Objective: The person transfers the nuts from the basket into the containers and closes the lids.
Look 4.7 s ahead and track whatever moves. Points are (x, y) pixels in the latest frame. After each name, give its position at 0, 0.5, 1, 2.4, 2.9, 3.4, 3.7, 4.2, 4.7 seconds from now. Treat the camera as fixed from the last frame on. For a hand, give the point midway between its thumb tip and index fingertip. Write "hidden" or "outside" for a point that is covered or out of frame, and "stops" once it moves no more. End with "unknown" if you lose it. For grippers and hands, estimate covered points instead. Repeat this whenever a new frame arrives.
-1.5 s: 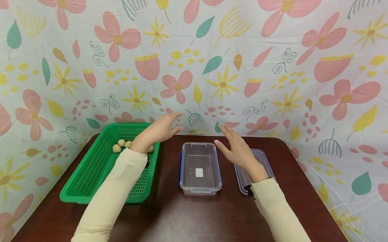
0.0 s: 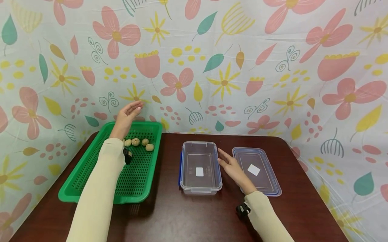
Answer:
walnut: (121, 141) (121, 141) (121, 141) (122, 141) (124, 141) (123, 140) (123, 136) (124, 127) (130, 120)
left hand: (147, 105) (134, 116) (127, 129) (127, 140) (129, 141) (129, 139) (128, 136) (130, 127) (136, 120)

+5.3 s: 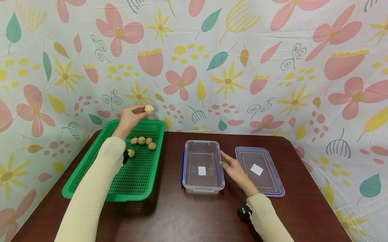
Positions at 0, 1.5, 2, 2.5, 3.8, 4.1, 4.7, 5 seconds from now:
walnut: (149, 108) (206, 123) (211, 137) (209, 147) (209, 154) stops
left hand: (155, 109) (212, 124) (217, 138) (216, 148) (205, 124) (192, 113) (169, 111) (157, 114)

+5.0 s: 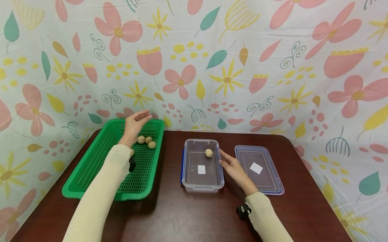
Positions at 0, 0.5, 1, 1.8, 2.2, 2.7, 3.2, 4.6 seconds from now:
walnut: (121, 148) (121, 148) (121, 148) (122, 149) (122, 149) (124, 145) (128, 137) (153, 119)
left hand: (156, 113) (138, 121) (129, 133) (128, 144) (128, 145) (130, 141) (133, 134) (157, 115)

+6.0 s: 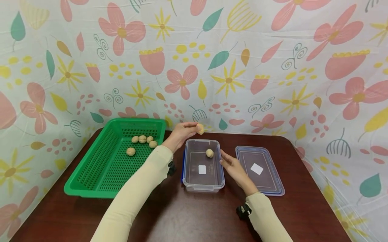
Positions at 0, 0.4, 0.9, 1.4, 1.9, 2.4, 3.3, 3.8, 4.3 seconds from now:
walnut: (200, 128) (206, 139) (210, 150) (211, 165) stops
left hand: (206, 126) (212, 136) (217, 146) (216, 140) (207, 127) (188, 114) (159, 112) (147, 119) (138, 129)

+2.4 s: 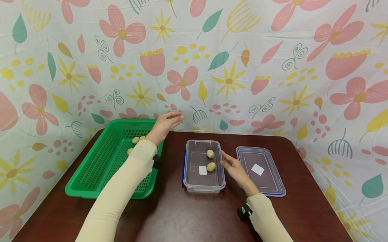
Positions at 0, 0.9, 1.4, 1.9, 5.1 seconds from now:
walnut: (130, 152) (130, 152) (130, 152) (130, 152) (140, 140)
left hand: (189, 114) (160, 113) (147, 120) (139, 130) (147, 138)

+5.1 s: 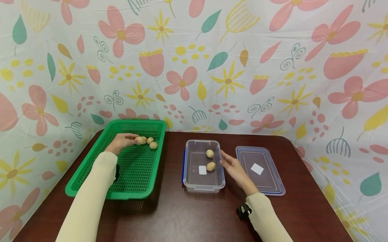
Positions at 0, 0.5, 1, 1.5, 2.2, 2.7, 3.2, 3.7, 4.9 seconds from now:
walnut: (140, 141) (147, 134) (159, 126) (175, 121) (197, 130) (206, 142) (208, 149) (211, 165) (211, 165)
left hand: (146, 138) (153, 131) (166, 124) (183, 120) (204, 129) (214, 140) (216, 148) (215, 146) (187, 114)

